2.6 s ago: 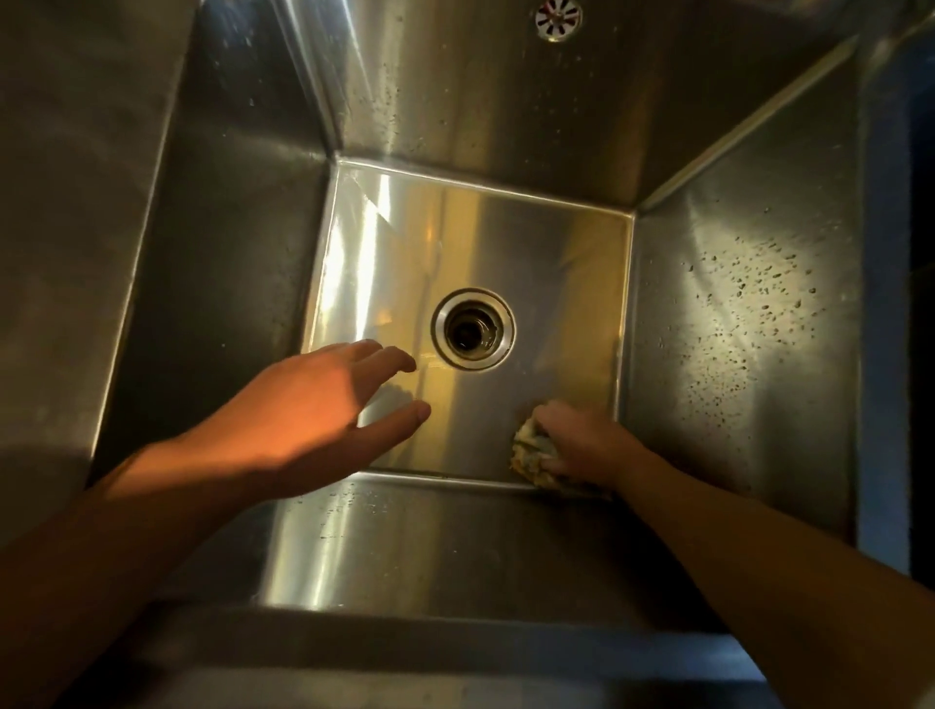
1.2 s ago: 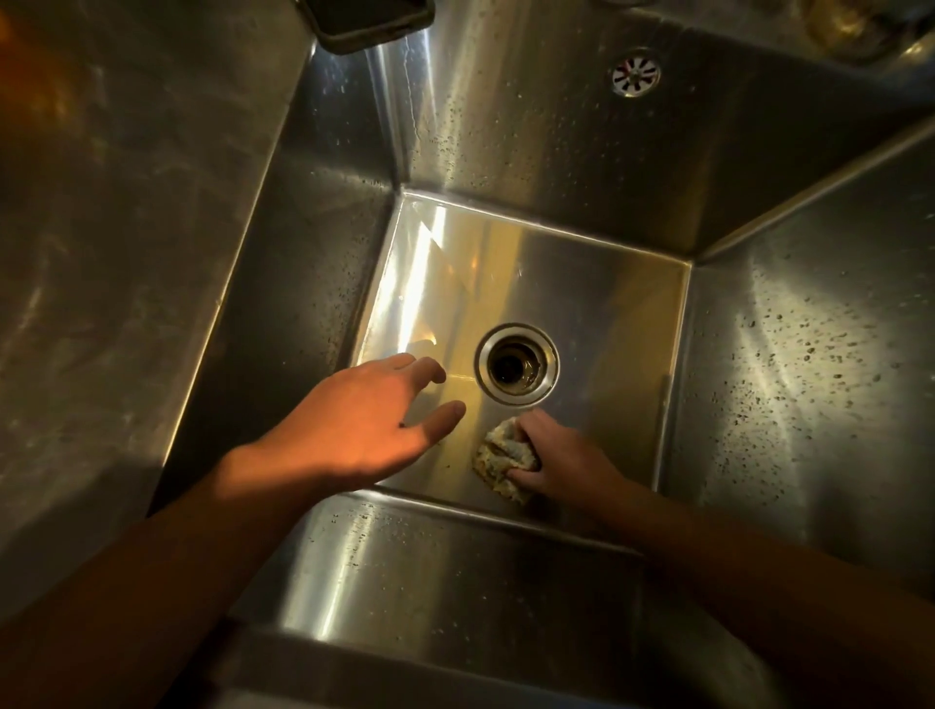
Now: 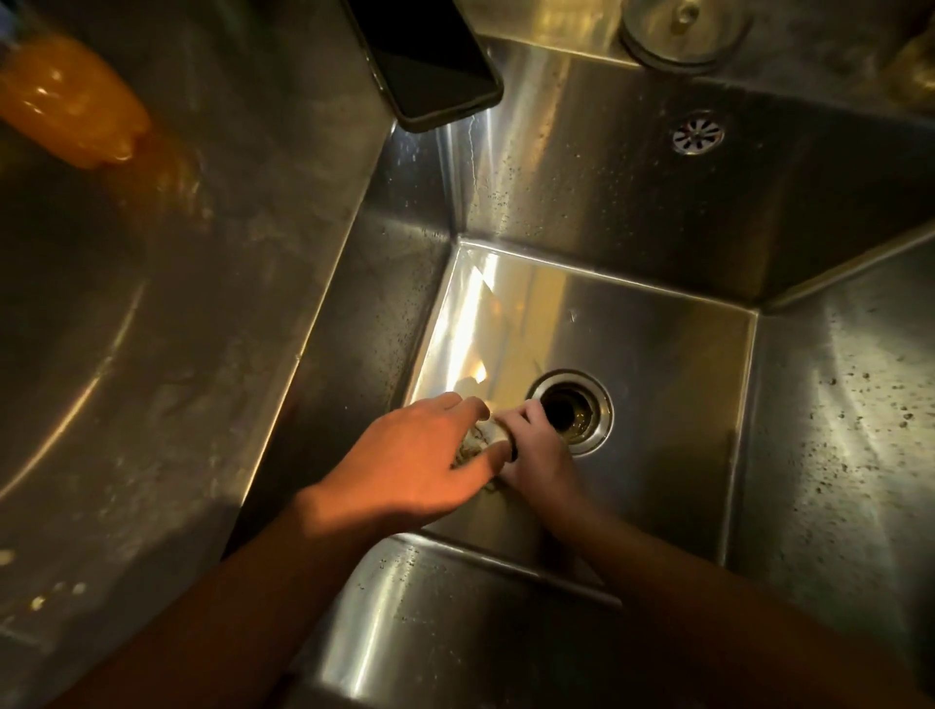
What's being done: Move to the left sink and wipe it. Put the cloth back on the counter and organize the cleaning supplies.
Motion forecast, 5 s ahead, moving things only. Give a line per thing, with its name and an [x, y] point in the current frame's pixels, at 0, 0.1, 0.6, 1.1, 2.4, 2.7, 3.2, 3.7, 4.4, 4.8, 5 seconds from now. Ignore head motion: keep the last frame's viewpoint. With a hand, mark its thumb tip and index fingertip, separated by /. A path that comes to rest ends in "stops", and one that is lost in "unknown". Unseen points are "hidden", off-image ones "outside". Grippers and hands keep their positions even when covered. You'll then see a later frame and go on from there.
yellow striped dishcloth: [486, 443] [489, 411] [481, 442] [521, 352] [490, 413] [565, 437] [644, 465] hidden hidden hidden hidden
left hand: [512, 440]/[496, 407] [513, 439]/[493, 408] [512, 431]/[491, 409] [512, 423]/[494, 395] [504, 429]/[486, 404] [507, 432]/[493, 402] [561, 468]/[532, 423] unknown
right hand: [484, 458]/[490, 417] [484, 428]/[494, 388] [483, 464]/[479, 429] [525, 353]/[538, 325] [501, 419]/[488, 385] [576, 449]/[571, 413] [649, 475]/[665, 426] unknown

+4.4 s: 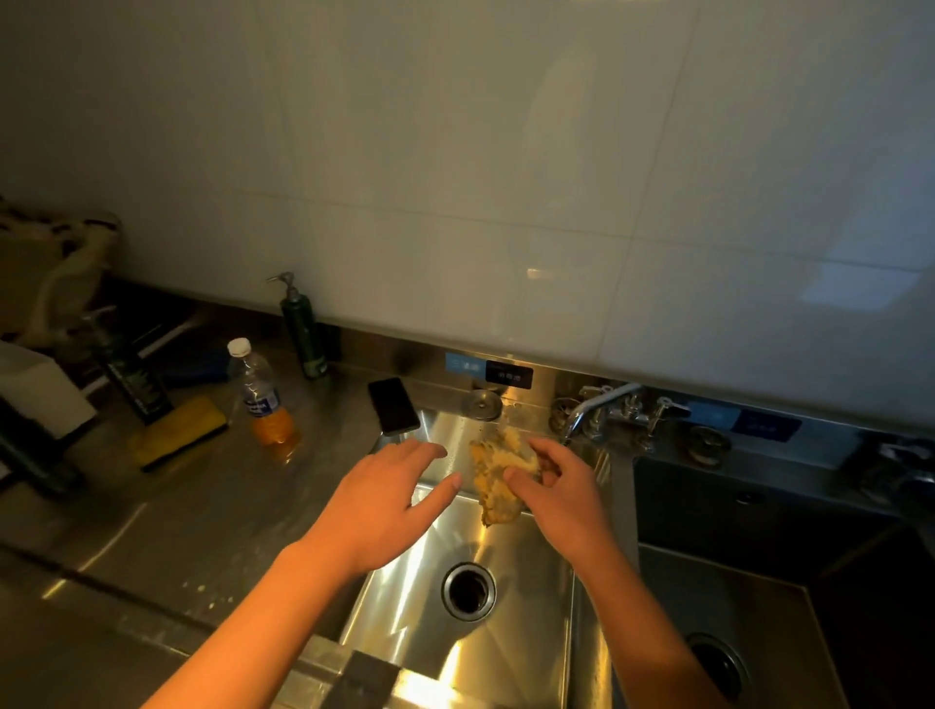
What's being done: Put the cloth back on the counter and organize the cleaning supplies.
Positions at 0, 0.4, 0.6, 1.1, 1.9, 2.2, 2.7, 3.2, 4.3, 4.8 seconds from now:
yellow striped dishcloth: [501, 472] [457, 489] [424, 489] [325, 476] [319, 502] [298, 514] [296, 520] [282, 545] [272, 533] [260, 537]
left hand: [459, 475]/[450, 448] [402, 493]/[396, 475] [360, 479]/[361, 464] [248, 453]/[263, 442] [265, 484]/[275, 475] [257, 490]/[260, 474] [243, 484]/[247, 476] [232, 503]/[229, 492] [208, 498]/[233, 494] [112, 487]/[117, 494]
right hand: [508, 468]/[520, 436] [458, 486]/[473, 462] [418, 482]/[432, 458] [292, 455]/[313, 443] [273, 488]/[301, 473] [283, 500]/[280, 488] [272, 496]/[286, 489] [275, 517]/[288, 503] [263, 507]/[286, 495] [168, 493]/[198, 486]

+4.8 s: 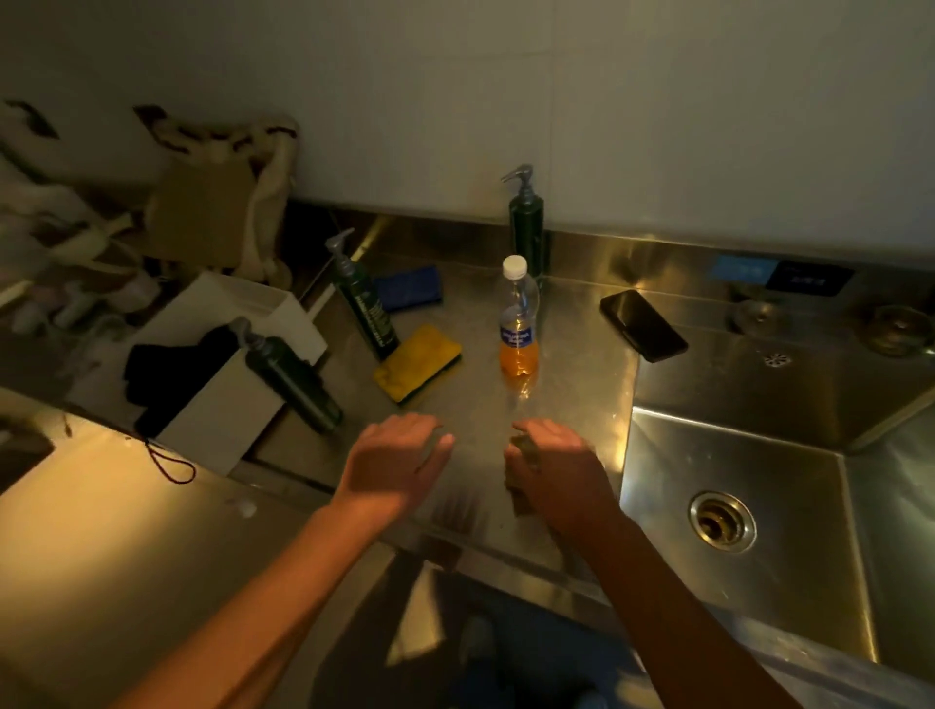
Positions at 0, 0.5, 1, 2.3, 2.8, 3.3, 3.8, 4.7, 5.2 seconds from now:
clear plastic bottle of orange liquid: [517, 325] [517, 325] [517, 325] [541, 274] [562, 240] stops
left hand: [449, 438]/[435, 441] [391, 346]/[394, 342] [385, 327]/[386, 339] [481, 285]/[481, 278] [494, 271]/[496, 268] [492, 281]/[493, 277] [403, 305]/[404, 307] [207, 358]/[242, 340] [206, 429]/[228, 415]
right hand: [509, 444]/[514, 432] [431, 352]/[447, 327] [418, 325]/[437, 311] [520, 283]/[548, 266] [542, 250]/[562, 234] [543, 273]/[572, 265] [454, 301]/[477, 284] [292, 402]/[335, 380] [266, 408]/[306, 389]

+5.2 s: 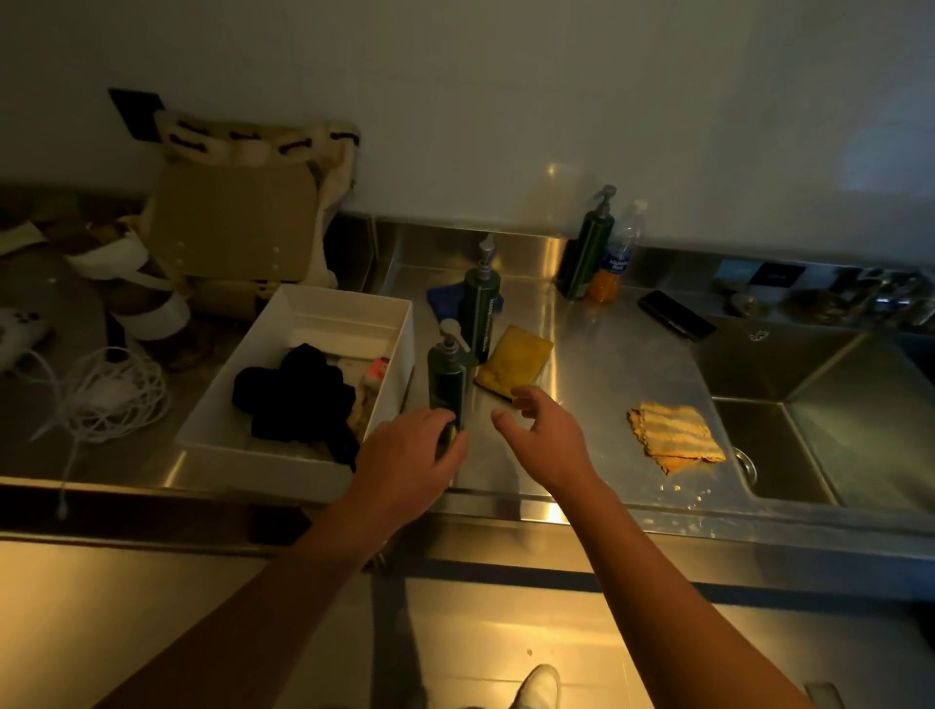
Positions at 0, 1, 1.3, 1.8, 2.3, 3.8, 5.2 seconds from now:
dark green pump bottle: [447, 380] [446, 377] [476, 371] [636, 330] [681, 304] [651, 259] [651, 257]
left hand: [468, 431]/[460, 419] [455, 431]/[443, 435] [466, 408]/[445, 421] [608, 360]/[597, 369] [636, 313]/[633, 307] [635, 276]/[613, 287] [678, 395]/[655, 403]
right hand: [497, 406]/[514, 385] [433, 392]/[452, 358] [468, 377]/[483, 350] [632, 329]/[646, 307] [673, 304]/[695, 288] [654, 266]/[666, 248] [699, 420]/[711, 411]

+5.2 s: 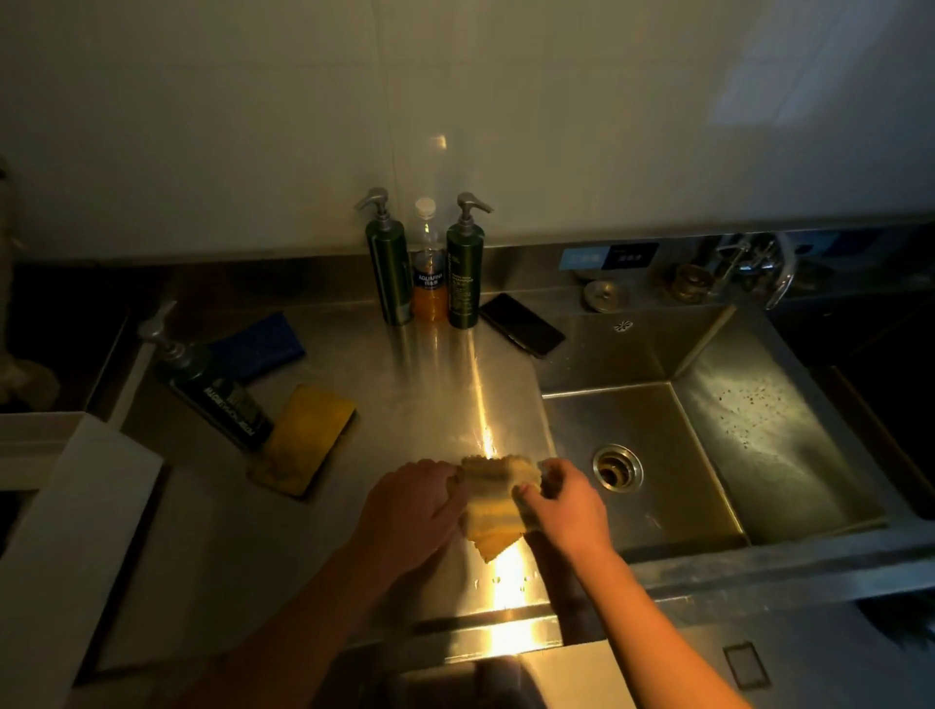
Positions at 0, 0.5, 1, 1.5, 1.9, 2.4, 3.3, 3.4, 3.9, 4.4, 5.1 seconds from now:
yellow striped dishcloth: [495, 503] [491, 505] [479, 465] [415, 367] [399, 329] [421, 352] stops
dark green pump bottle: [212, 393] [212, 393] [212, 393] [212, 393] [212, 393] [212, 393] [212, 393] [212, 393] [211, 385] [296, 319] [339, 269]
left hand: [466, 483]/[457, 481] [458, 499]/[445, 488] [424, 463]/[409, 450] [330, 374]/[330, 375] [330, 338]/[332, 338] [359, 341]/[359, 339] [231, 421]/[228, 424] [201, 430]/[202, 430] [163, 435]/[181, 434] [216, 368]/[222, 375] [252, 313]/[262, 315]
right hand: [520, 486]/[540, 464] [515, 498]/[524, 490] [490, 445]/[482, 432] [421, 342]/[423, 321] [408, 311]/[409, 294] [441, 340]/[442, 322] [299, 381]/[308, 356] [268, 392]/[279, 362] [194, 409]/[210, 359] [277, 331]/[306, 291] [323, 278]/[352, 254]

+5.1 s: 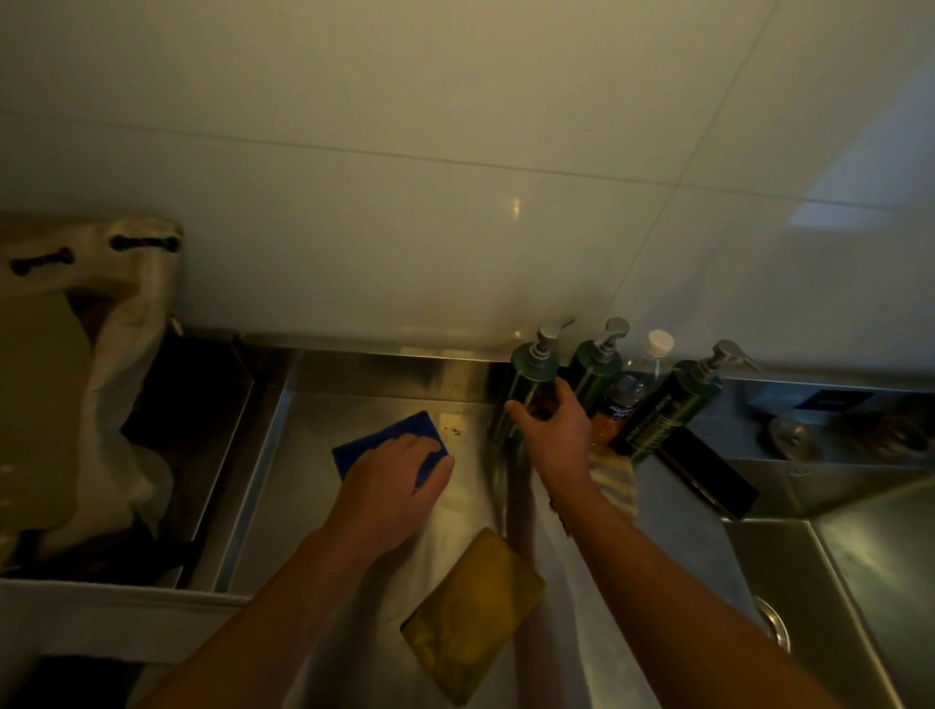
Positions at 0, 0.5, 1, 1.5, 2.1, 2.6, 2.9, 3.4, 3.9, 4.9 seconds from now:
folded yellow cloth: [473, 613] [473, 613] [502, 637] [611, 586] [594, 589] [588, 577] stops
folded blue cloth: [389, 444] [389, 444] [389, 444] [389, 444] [389, 444] [389, 444] [389, 444] [385, 465] [380, 468] [543, 499]
left hand: [448, 455]/[442, 444] [463, 516]/[439, 504] [482, 650]/[448, 617] [576, 659]/[528, 611] [540, 601]/[494, 554] [395, 501]/[379, 481] [373, 462]/[370, 456] [364, 456]/[361, 445] [361, 455]/[358, 450] [479, 534]/[459, 503]
right hand: [511, 401]/[542, 372] [507, 504]/[527, 485] [537, 616]/[554, 603] [645, 581]/[655, 584] [634, 563]/[635, 541] [477, 486]/[491, 455] [443, 470]/[461, 446] [428, 468]/[431, 459] [386, 490]/[417, 458] [601, 516]/[603, 510]

